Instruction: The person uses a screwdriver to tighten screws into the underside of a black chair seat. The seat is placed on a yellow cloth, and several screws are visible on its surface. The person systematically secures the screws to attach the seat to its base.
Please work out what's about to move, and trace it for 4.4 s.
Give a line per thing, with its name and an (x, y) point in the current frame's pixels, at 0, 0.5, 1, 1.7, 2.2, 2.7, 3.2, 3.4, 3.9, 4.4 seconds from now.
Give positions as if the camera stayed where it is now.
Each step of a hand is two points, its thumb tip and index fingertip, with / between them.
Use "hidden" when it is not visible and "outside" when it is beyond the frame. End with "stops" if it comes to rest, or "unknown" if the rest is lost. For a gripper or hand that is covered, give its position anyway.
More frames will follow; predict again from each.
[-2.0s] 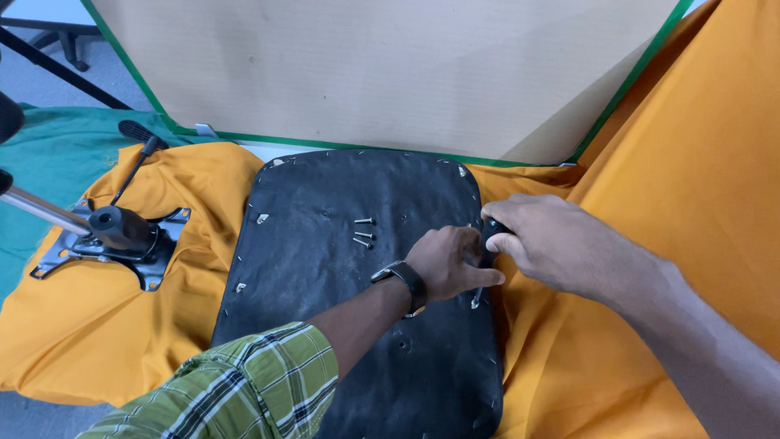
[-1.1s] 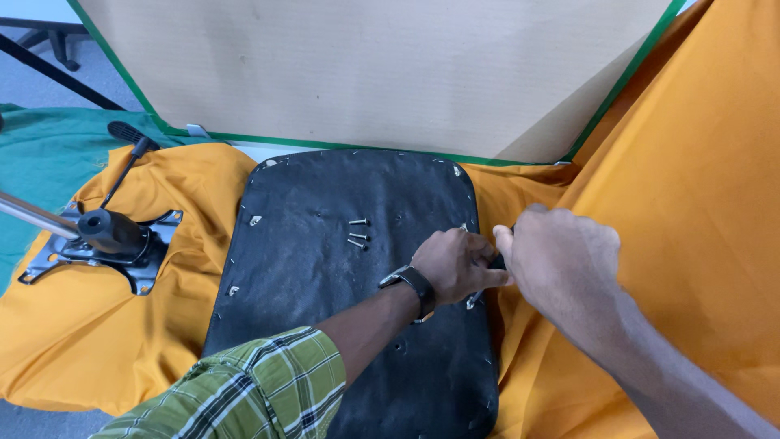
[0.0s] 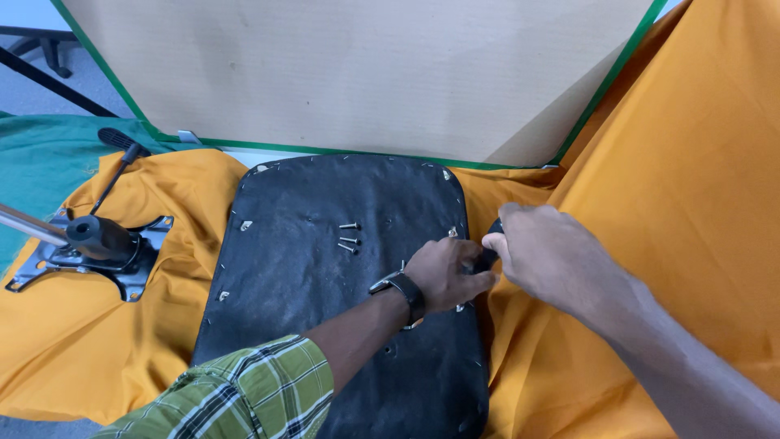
black-handled screwdriver: (486, 257) (485, 261) (481, 255) (481, 249) (480, 262) (473, 257) (468, 257) (462, 258) (480, 256) (488, 260)
left hand: (492, 281)/(474, 269) (498, 272)/(480, 263) (495, 272)/(475, 268) (481, 272)/(465, 264) (496, 270)/(473, 261) (488, 271)/(464, 270) (475, 277)/(451, 278) (478, 281)/(455, 275) (478, 276)/(465, 264) (494, 284)/(475, 265)
right hand: (486, 237)/(515, 239) (490, 230)/(519, 245) (470, 221)/(516, 238) (480, 228)/(506, 218) (475, 228)/(504, 239) (463, 219)/(496, 244) (478, 252)/(471, 228) (461, 243)/(478, 227) (477, 220)/(512, 217) (487, 223)/(523, 248)

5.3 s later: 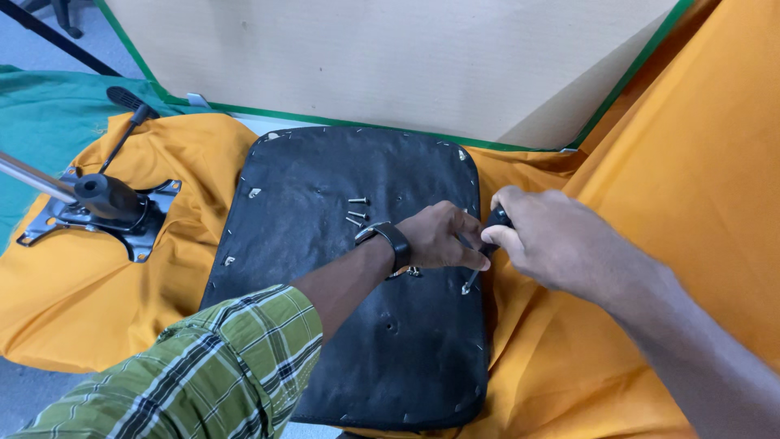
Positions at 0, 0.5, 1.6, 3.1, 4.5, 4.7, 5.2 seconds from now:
black-handled screwdriver: (491, 243) (477, 265) (495, 241) (507, 217) (492, 248) (490, 252) (494, 259)
left hand: (482, 267)/(482, 249) (478, 267)/(477, 250) (481, 259)/(481, 241) (455, 287)/(458, 288) (458, 284)/(453, 283) (454, 282)/(458, 284) (470, 287)/(469, 284)
right hand: (483, 232)/(501, 215) (475, 235)/(513, 229) (501, 233)/(518, 221) (502, 219)/(538, 223) (489, 235)/(526, 240) (493, 243)/(510, 234) (505, 272)/(474, 237)

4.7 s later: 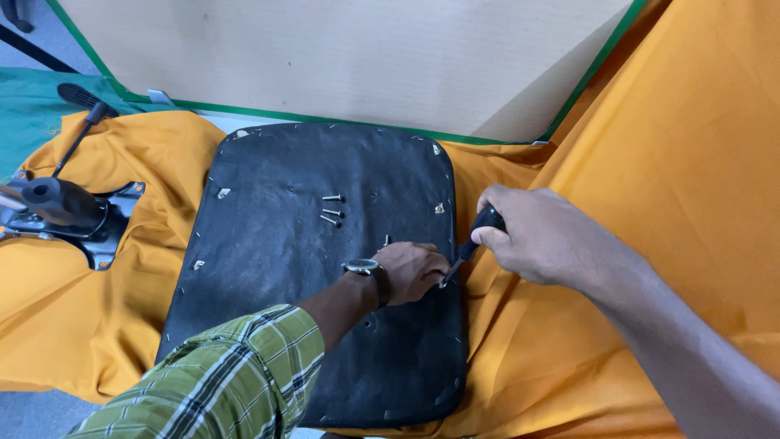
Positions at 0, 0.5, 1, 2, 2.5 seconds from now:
left hand: (439, 274)/(442, 276) (454, 278)/(453, 275) (456, 272)/(448, 269) (459, 274)/(445, 267) (456, 270)/(461, 266)
right hand: (476, 233)/(491, 224) (487, 260)/(456, 228) (461, 202)/(512, 240) (483, 247)/(462, 238) (463, 233)/(462, 204)

